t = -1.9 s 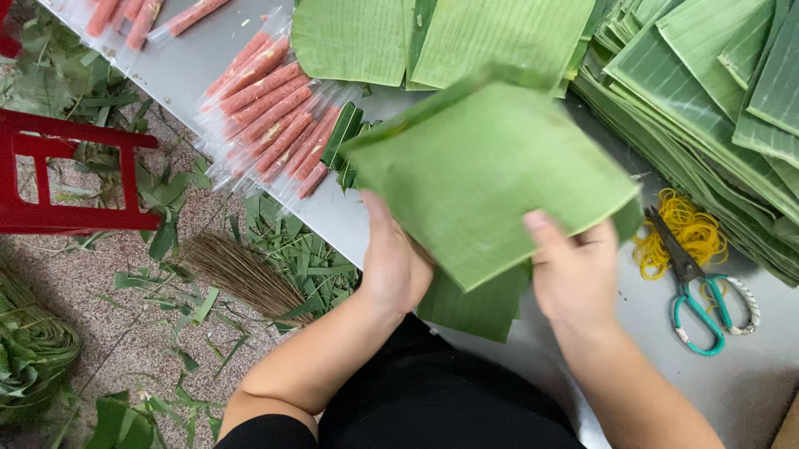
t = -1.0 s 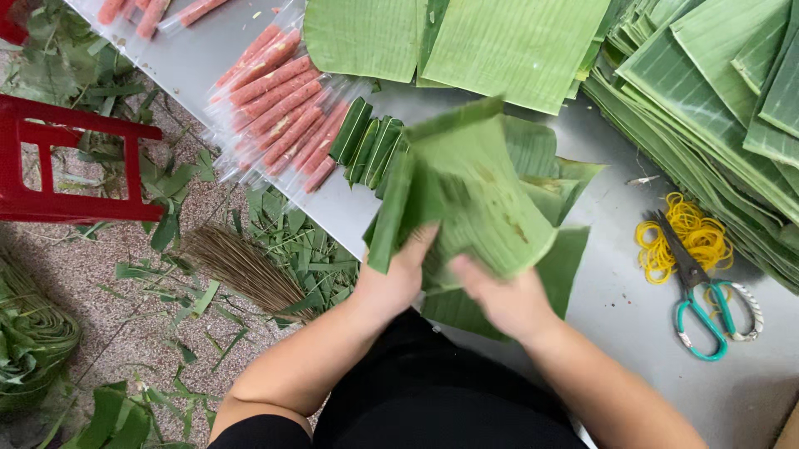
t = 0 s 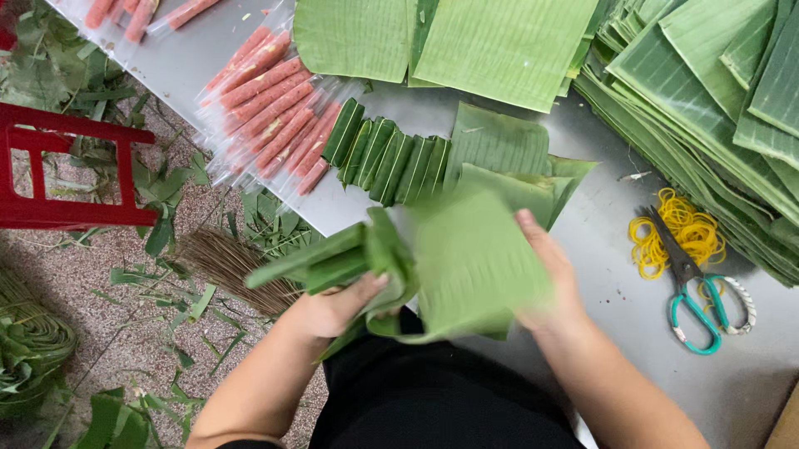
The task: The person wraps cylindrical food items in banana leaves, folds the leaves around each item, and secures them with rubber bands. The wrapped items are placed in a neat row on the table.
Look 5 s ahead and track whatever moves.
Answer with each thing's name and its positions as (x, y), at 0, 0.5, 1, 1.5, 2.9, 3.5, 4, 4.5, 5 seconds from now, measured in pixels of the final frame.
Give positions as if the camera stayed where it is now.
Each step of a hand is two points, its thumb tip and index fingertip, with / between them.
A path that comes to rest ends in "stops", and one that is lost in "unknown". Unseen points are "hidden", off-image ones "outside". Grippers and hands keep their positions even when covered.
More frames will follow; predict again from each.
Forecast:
bunch of torn banana leaf strips: (343, 264) (264, 273) (326, 246) (401, 212) (495, 257) (492, 258) (491, 261) (499, 269) (497, 275)
square torn banana leaf piece: (477, 262) (455, 386) (448, 323) (557, 64) (551, 83) stops
pink meat stick in plastic: hidden hidden hidden hidden (333, 129) (325, 138) (466, 278) (486, 283) (484, 283)
left hand: (380, 276)/(391, 257) (297, 270)/(303, 252) (310, 262)/(319, 227) (414, 227)/(417, 199) (336, 171)/(331, 148) (319, 144)/(309, 128) (445, 270)/(457, 265) (461, 290)/(466, 273) (446, 325)/(480, 304)
right hand: (527, 220)/(484, 225) (439, 355)/(424, 316) (495, 321)/(470, 303) (533, 136)/(567, 99) (486, 297)/(472, 276) (471, 305)/(453, 281) (502, 302)/(500, 301) (501, 300)/(510, 293) (506, 303)/(505, 293)

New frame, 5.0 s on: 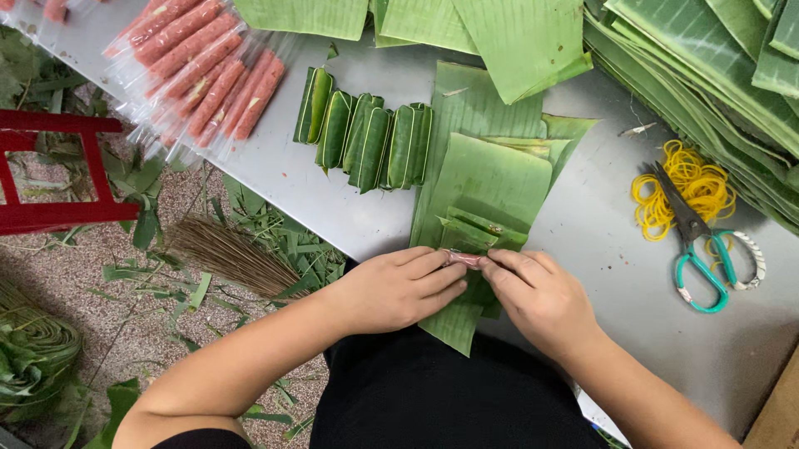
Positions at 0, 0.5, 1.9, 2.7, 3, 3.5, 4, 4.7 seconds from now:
bunch of torn banana leaf strips: (477, 249) (476, 251) (452, 251) hidden hidden hidden hidden hidden
smooth banana leaf wrapper: (484, 222) (484, 222) (473, 214) (467, 223) (467, 216) (465, 198) (457, 246) (469, 272)
left hand: (430, 305)/(463, 281) (442, 292)/(458, 279) (439, 310)/(448, 288) (457, 265)/(456, 242) (456, 236)/(458, 216) (457, 219)/(458, 175) (461, 266)/(464, 223) (471, 300)/(476, 216)
right hand: (490, 277)/(488, 266) (486, 334)/(481, 279) (474, 298)/(472, 258) (477, 268)/(474, 237) (475, 249)/(474, 224) (479, 218)/(474, 189) (489, 257)/(480, 201) (466, 319)/(475, 255)

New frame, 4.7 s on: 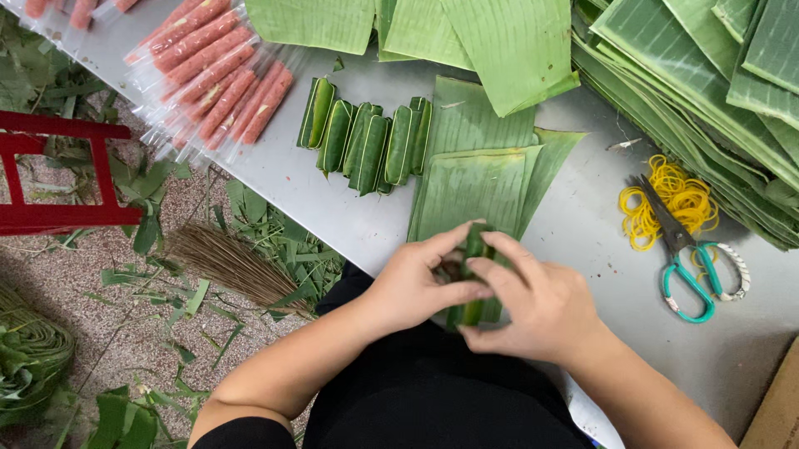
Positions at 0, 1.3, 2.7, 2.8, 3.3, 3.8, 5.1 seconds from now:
square torn banana leaf piece: (513, 46) (513, 46) (513, 46) (513, 46) (513, 46) (513, 46) (510, 21)
smooth banana leaf wrapper: (473, 277) (492, 298) (485, 274) (478, 282) (475, 257) (462, 275) (345, 139)
yellow rubber band: hidden hidden (520, 267) (517, 268) (471, 256) (507, 239) hidden
left hand: (475, 303)/(481, 222) (478, 348)/(491, 258) (473, 337)/(507, 226) (469, 360)/(505, 241) (472, 317)/(480, 212) (475, 291)/(448, 249) (335, 192)/(317, 109)
right hand: (469, 323)/(480, 260) (517, 272)/(506, 251) (524, 276)/(525, 268) (519, 271)/(517, 268) (480, 317)/(491, 308) (536, 261)/(496, 221) (511, 100)/(513, 50)

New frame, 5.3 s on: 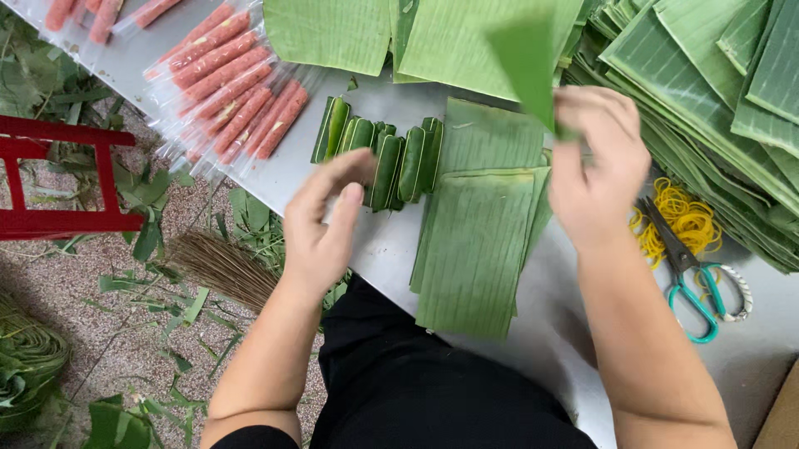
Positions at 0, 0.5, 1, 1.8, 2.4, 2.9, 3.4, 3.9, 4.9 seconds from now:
square torn banana leaf piece: (531, 62) (510, 214) (489, 262) (400, 215) hidden hidden hidden hidden hidden
large pale banana leaf sheet: (468, 40) (468, 40) (468, 40) (494, 43) (499, 175) (543, 154) (507, 16) stops
bunch of long banana leaf strips: hidden hidden hidden hidden (391, 167) (299, 174) (190, 161) (467, 281) (489, 237)
left hand: (358, 194)/(363, 143) (458, 228)/(466, 213) (446, 240)/(456, 242) (415, 239)/(431, 189) (430, 202)/(446, 177) (357, 221)/(379, 218) (236, 219)/(258, 156) (434, 238)/(491, 250) (307, 140)/(297, 121)
right hand: (557, 136)/(541, 120) (503, 239)/(500, 207) (499, 322)/(500, 312) (444, 77)/(443, 37) (527, 233)/(553, 192) (559, 145)/(555, 131) outside (453, 328)/(444, 299) (486, 288)/(466, 264)

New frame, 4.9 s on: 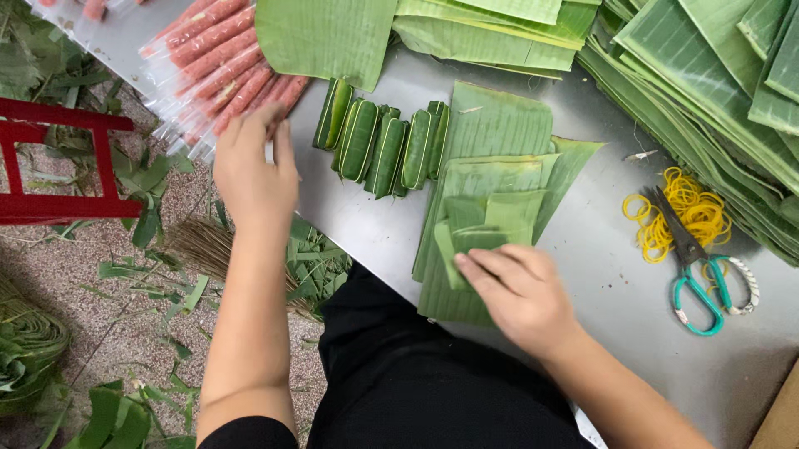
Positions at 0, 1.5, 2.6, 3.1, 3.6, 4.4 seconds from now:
bunch of long banana leaf strips: (487, 231) (489, 247) (491, 236) (478, 263) stops
pink meat stick in plastic: (287, 100) (484, 274) hidden hidden hidden hidden
left hand: (299, 129)/(289, 110) (463, 319)/(474, 282) (473, 267)/(476, 249) (456, 330)/(467, 303) (467, 272)/(468, 257) (464, 304)/(474, 269)
right hand: (483, 283)/(462, 259) (501, 316)/(489, 278) (494, 261)/(494, 246) (491, 297)/(486, 271) (493, 275)/(500, 266) (495, 310)/(497, 279)

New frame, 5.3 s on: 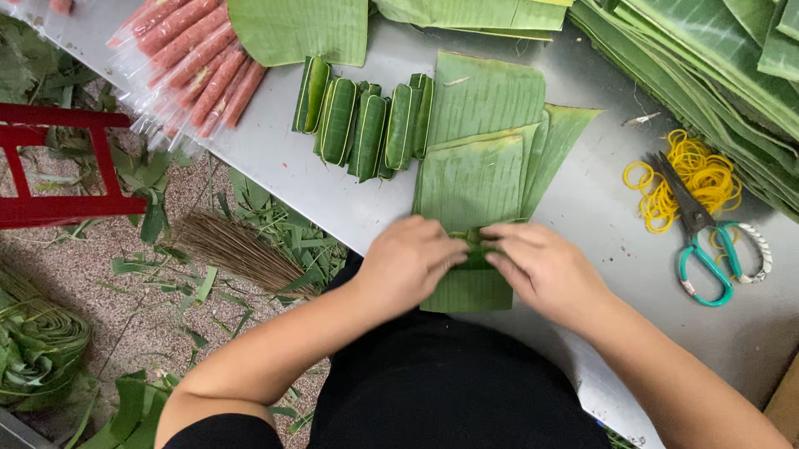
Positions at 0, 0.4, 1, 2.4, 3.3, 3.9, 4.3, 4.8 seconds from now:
ribbed banana leaf wrapper: (469, 231) (471, 228) (475, 218) (462, 228) (509, 298) (483, 289) (491, 286) (513, 294)
left hand: (457, 266)/(463, 249) (465, 264)/(465, 244) (462, 236)/(465, 212) (469, 241)/(466, 195) (491, 297)/(504, 249) (467, 286)/(503, 285) (462, 324)/(491, 232) (491, 332)/(515, 239)
right hand: (487, 267)/(489, 245) (475, 274)/(477, 246) (480, 235)/(479, 204) (465, 279)/(460, 229) (488, 317)/(483, 268) (470, 303)/(480, 282) (511, 244)/(497, 224) (535, 258)/(509, 252)

